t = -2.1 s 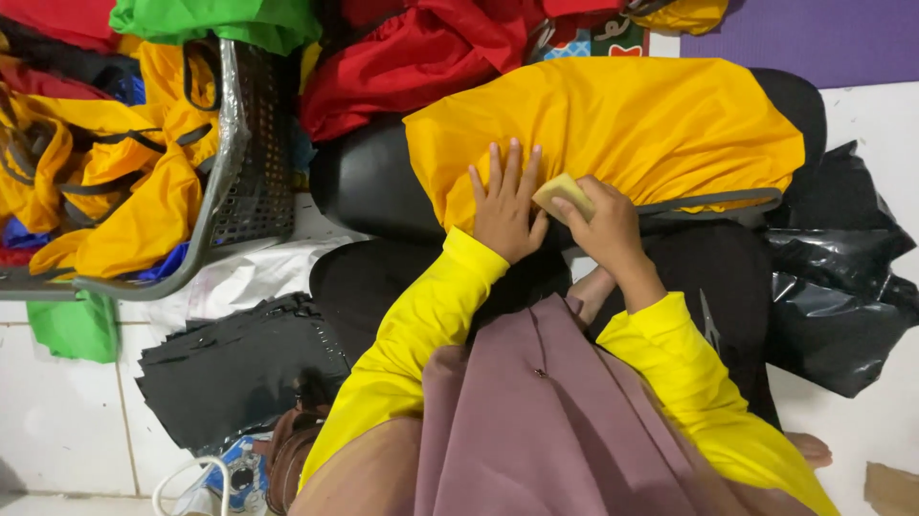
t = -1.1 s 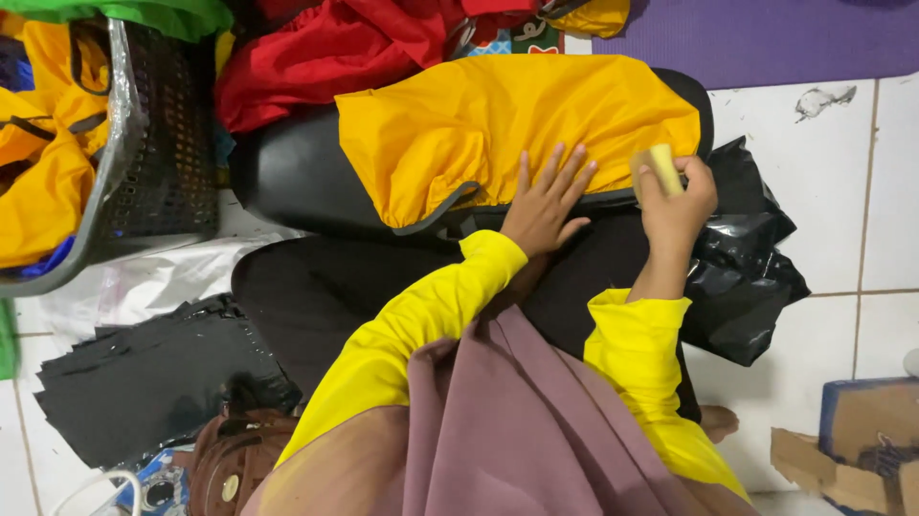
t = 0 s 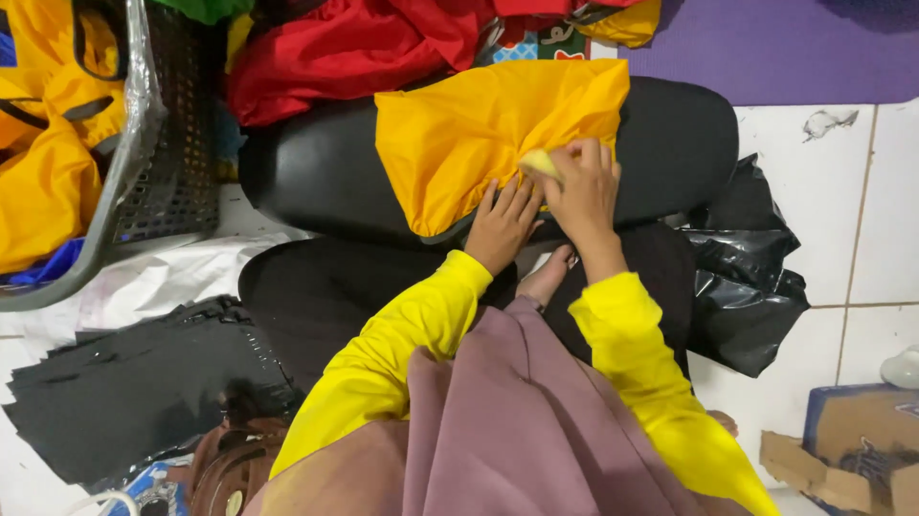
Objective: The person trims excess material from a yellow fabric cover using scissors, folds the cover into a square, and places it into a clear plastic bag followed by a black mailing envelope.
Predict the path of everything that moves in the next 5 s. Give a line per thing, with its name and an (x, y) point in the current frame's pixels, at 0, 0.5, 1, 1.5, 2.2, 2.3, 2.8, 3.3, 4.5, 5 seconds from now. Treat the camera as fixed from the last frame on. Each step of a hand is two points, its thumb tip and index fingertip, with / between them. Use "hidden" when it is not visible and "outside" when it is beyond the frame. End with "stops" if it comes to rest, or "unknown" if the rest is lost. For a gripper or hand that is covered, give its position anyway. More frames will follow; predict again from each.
yellow fabric cover: (495, 136) (500, 140) (526, 134) (495, 136) (508, 148) (508, 148) (482, 149) (480, 153) stops
small tan block: (541, 165) (545, 154) (414, 166) (497, 148) (566, 228) (555, 235) (514, 192) (580, 157) (429, 151) (488, 171)
left hand: (543, 217)/(545, 184) (533, 217)/(539, 184) (537, 227)/(540, 206) (542, 218)/(543, 196) (548, 252)/(538, 215) (542, 245)/(530, 223) (507, 237)/(491, 236) (514, 244)/(491, 201) (433, 213)/(397, 178) (438, 216)/(403, 179)
right hand: (544, 168)/(560, 157) (546, 154)/(560, 147) (414, 166)/(421, 146) (505, 155)/(515, 142) (564, 224)/(582, 203) (548, 233)/(562, 209) (510, 188)/(498, 165) (587, 153)/(597, 131) (419, 155)/(443, 148) (474, 178)/(498, 179)

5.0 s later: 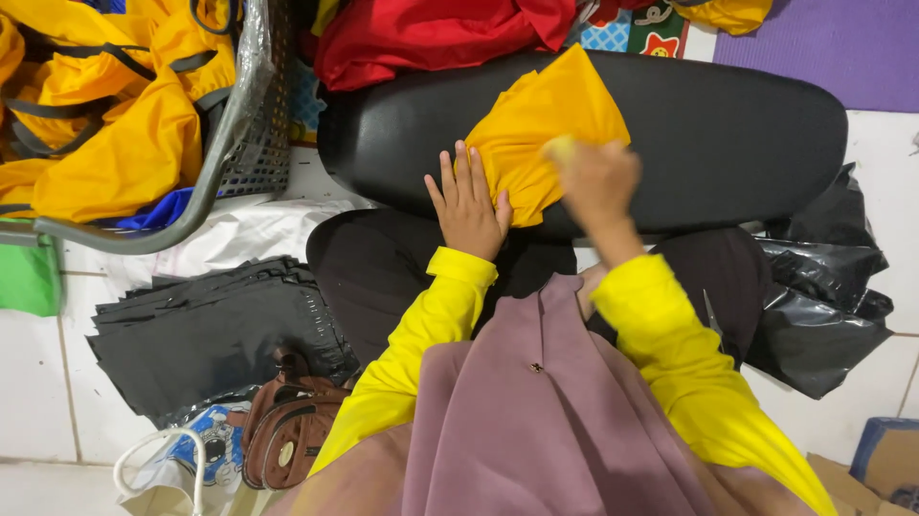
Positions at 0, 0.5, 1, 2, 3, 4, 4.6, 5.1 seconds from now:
yellow fabric cover: (549, 132) (555, 138) (579, 138) (570, 143) (534, 140) (540, 173) (545, 177) (550, 174)
small tan block: (560, 151) (675, 143) stops
clear plastic bag: hidden hidden hidden hidden hidden hidden (262, 227) (257, 250)
left hand: (504, 192)/(475, 150) (523, 138)/(482, 138) (530, 166)/(518, 106) (533, 152)/(526, 140) (541, 163)/(511, 120) (296, 236)/(274, 220) (273, 237)/(268, 232) (234, 267)/(256, 259)
right hand: (546, 156)/(570, 160) (612, 164)/(644, 153) (571, 188)/(592, 149) (598, 144)/(592, 185) (547, 135)/(545, 102) (553, 161)/(563, 145) (555, 163)/(565, 149) (568, 160)/(580, 148)

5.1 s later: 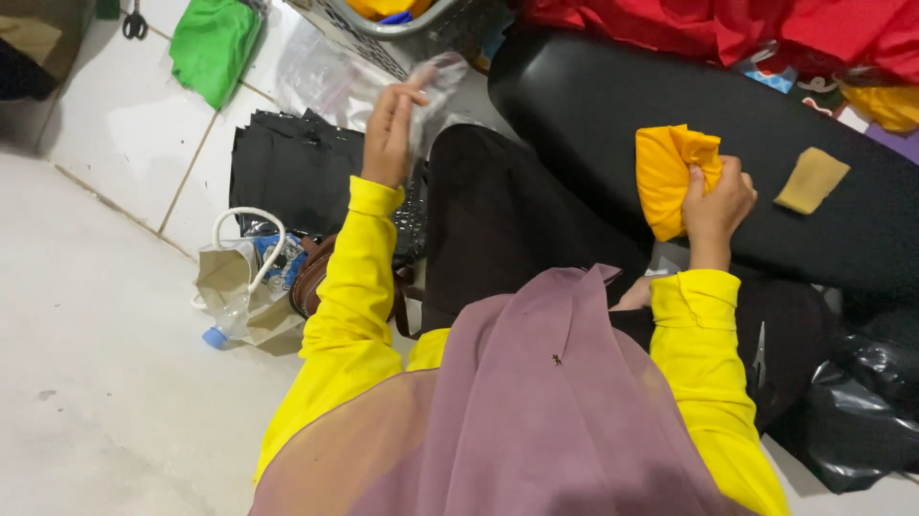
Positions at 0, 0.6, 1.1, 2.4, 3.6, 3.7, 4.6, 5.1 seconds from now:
yellow fabric cover: (675, 175) (801, 193) (813, 172) (868, 179) (683, 181) (676, 176) (740, 196) (738, 184)
clear plastic bag: (431, 97) (595, 173) (614, 181) (766, 69) (593, 117) (590, 119) (635, 144) (648, 87)
left hand: (410, 101)/(426, 105) (615, 172)/(623, 163) (620, 117)/(629, 95) outside (650, 169)/(684, 156) (653, 172)/(684, 163) (577, 91)/(580, 88) (670, 69)/(691, 21)
right hand: (699, 168)/(716, 161) (824, 198)/(851, 199) (836, 171)/(846, 166) (892, 181)/(896, 170) (708, 167)/(701, 148) (700, 162)/(690, 150) (764, 180)/(751, 168) (766, 173)/(751, 172)

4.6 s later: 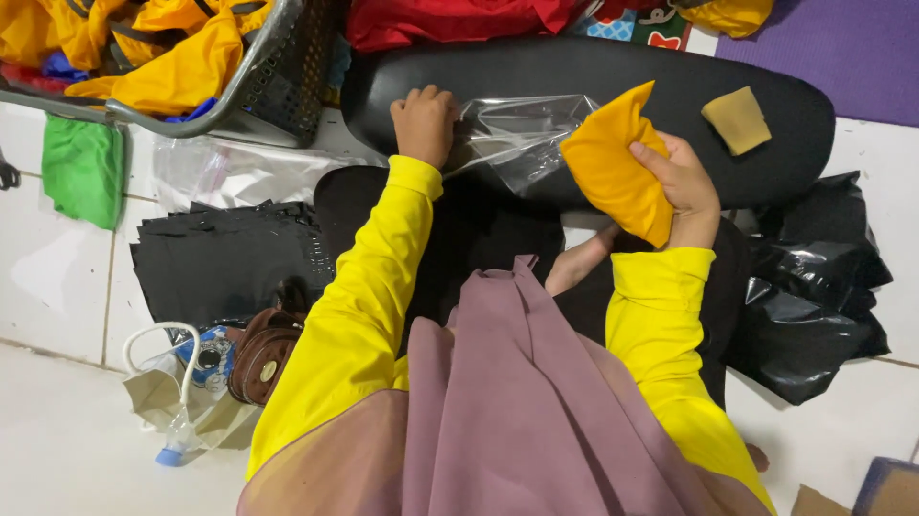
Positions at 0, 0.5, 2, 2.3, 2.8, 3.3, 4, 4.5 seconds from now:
yellow fabric cover: (620, 163) (619, 150) (606, 169) (602, 173) (580, 162) (573, 155) (553, 150) (551, 127)
clear plastic bag: (520, 140) (511, 85) (530, 98) (535, 100) (535, 113) (537, 118) (547, 113) (547, 116)
left hand: (448, 109)/(450, 105) (526, 63)/(523, 18) (575, 142)/(577, 122) (583, 168)/(596, 132) (544, 189)/(532, 171) (541, 162)/(545, 176) (572, 203)/(560, 208) (567, 212)/(562, 208)
right hand: (632, 144)/(622, 134) (637, 134)/(630, 135) (626, 156)/(654, 134) (609, 151)/(634, 154) (602, 143)/(626, 144) (595, 191)/(598, 172) (569, 212)/(558, 184) (562, 190)/(548, 165)

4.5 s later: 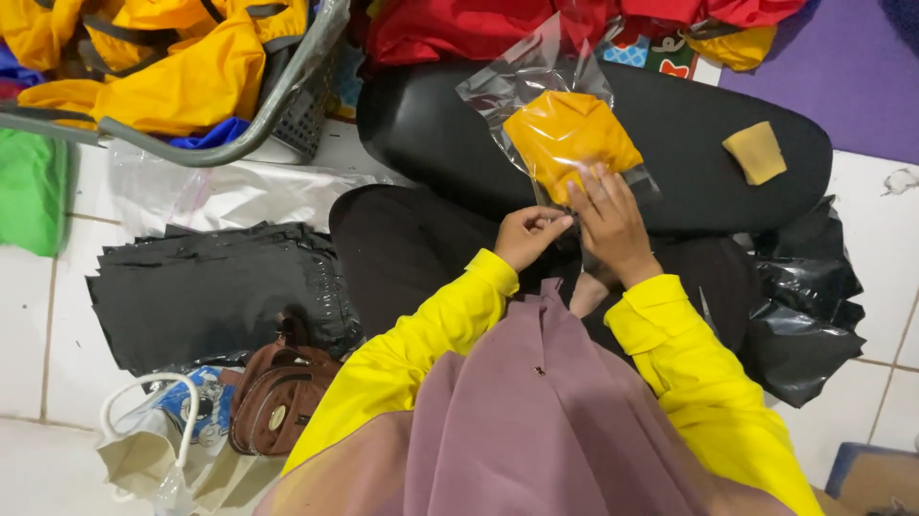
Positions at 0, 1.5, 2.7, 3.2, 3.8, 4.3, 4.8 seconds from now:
yellow fabric cover: (570, 140) (544, 90) (555, 100) (558, 101) (572, 212) (592, 258) (628, 149)
clear plastic bag: (557, 126) (551, 103) (562, 114) (576, 122) (614, 238) (610, 261) (615, 168)
left hand: (568, 222)/(560, 217) (547, 200)/(529, 216) (547, 128)/(529, 75) (560, 206)/(591, 173) (530, 248)/(527, 248) (540, 242)/(573, 262) (526, 191)/(542, 208)
right hand: (577, 204)/(566, 179) (538, 139)/(555, 77) (582, 167)/(576, 134) (635, 194)/(641, 186) (703, 291)/(712, 223) (656, 260)/(670, 237) (657, 253)/(661, 251)

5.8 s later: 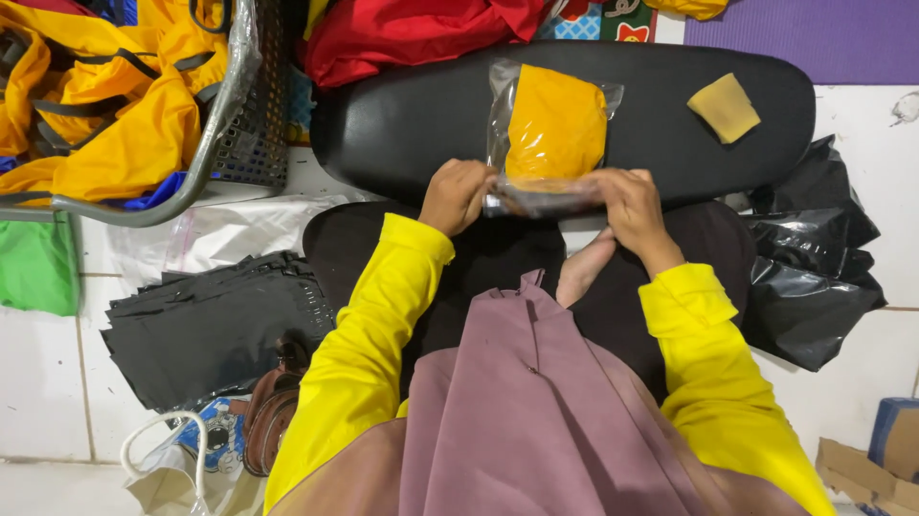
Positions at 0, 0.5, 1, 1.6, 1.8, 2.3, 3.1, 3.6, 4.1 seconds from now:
yellow fabric cover: (556, 126) (548, 124) (551, 116) (544, 106) (541, 108) (548, 120) (577, 96) (544, 137) (549, 141)
clear plastic bag: (551, 140) (556, 124) (553, 115) (546, 106) (546, 107) (545, 120) (577, 96) (539, 137) (546, 141)
left hand: (496, 179)/(501, 174) (492, 125)/(488, 132) (565, 146)/(578, 102) (557, 147)/(560, 89) (555, 150)/(556, 91) (544, 141)/(552, 95) (447, 83)/(463, 58) (549, 145)/(552, 97) (545, 146)/(550, 101)
right hand: (603, 180)/(583, 178) (614, 124)/(608, 154) (618, 115)/(625, 116) (547, 132)/(564, 84) (546, 131)/(562, 86) (560, 133)/(590, 87) (570, 164)/(548, 125) (540, 145)/(557, 100) (534, 152)/(552, 109)

